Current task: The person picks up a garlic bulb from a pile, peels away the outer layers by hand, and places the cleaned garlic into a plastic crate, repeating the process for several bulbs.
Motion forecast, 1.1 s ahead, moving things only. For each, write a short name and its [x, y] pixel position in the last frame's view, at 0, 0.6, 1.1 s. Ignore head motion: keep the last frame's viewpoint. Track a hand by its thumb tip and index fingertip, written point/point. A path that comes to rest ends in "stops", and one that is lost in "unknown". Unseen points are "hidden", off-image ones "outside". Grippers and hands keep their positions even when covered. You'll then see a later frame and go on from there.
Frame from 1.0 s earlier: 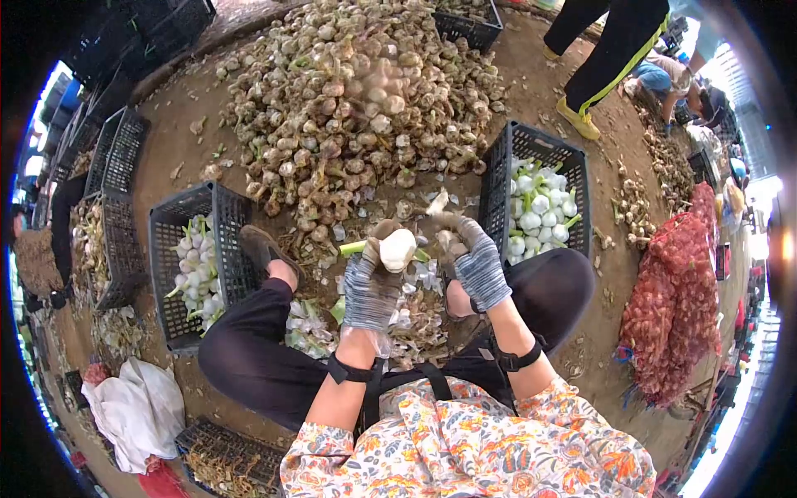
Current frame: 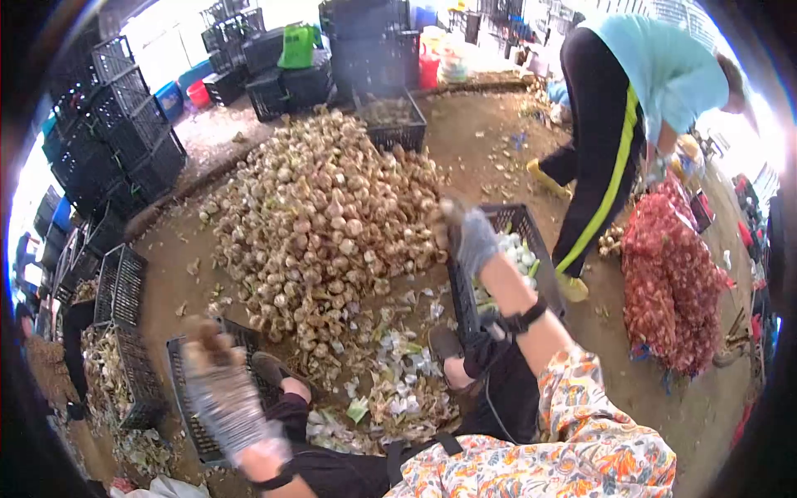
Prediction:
left hand: [195, 355]/[198, 328] [325, 434]/[315, 427] [401, 346]/[393, 333]
right hand: [449, 204]/[444, 195] [481, 260]/[476, 256] [435, 343]/[437, 340]

